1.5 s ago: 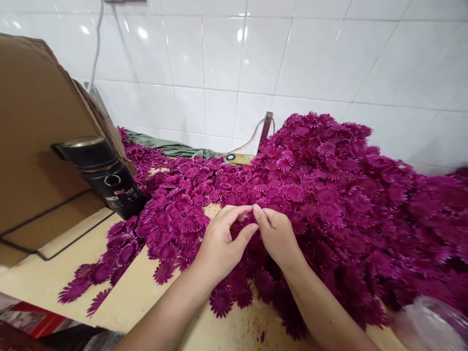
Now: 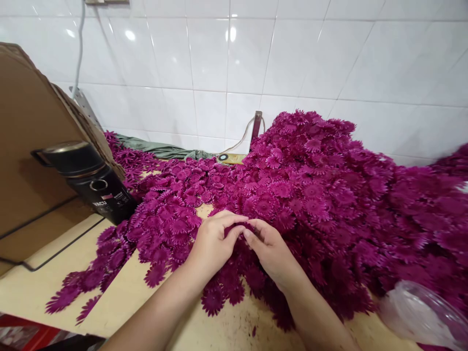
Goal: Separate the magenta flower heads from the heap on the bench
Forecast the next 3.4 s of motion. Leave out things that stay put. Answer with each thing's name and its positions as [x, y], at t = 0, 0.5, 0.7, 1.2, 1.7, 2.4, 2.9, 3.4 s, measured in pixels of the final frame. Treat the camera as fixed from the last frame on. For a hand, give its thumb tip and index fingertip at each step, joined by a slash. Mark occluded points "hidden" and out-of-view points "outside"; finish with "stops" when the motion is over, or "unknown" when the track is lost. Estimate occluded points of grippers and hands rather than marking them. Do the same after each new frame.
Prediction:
magenta flower head: [244, 227] [255, 220] [261, 225] [258, 227] [266, 232] [274, 231] [268, 230] [258, 224]
magenta flower head: hidden hidden hidden hidden [238, 212] [244, 219] [245, 211] [251, 220]
left hand: [241, 226]/[251, 223] [246, 210]/[246, 211] [254, 223]/[257, 219] [250, 216]/[250, 220] [239, 201]/[242, 208] [256, 225]/[252, 214] [251, 210]/[230, 227] [258, 218]/[241, 231]
right hand: [244, 229]/[239, 228] [251, 228]/[252, 236] [259, 229]/[261, 242] [253, 238]/[254, 244] [268, 234]/[266, 241] [268, 233]/[267, 233] [265, 229]/[264, 235] [257, 231]/[257, 234]

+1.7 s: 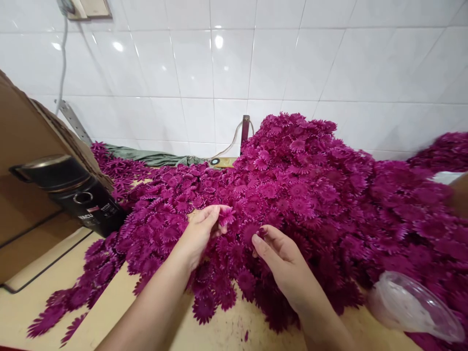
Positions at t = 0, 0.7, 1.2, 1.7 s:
magenta flower head: [252, 234] [260, 232] [254, 232] [244, 227]
magenta flower head: [225, 216] [231, 223] [231, 214] [237, 223]
left hand: [225, 205]/[230, 211] [242, 228]/[239, 217] [236, 213]/[217, 232] [243, 220]/[229, 235]
right hand: [253, 236]/[253, 243] [253, 235]/[254, 235] [251, 231]/[251, 238] [243, 233]/[244, 237]

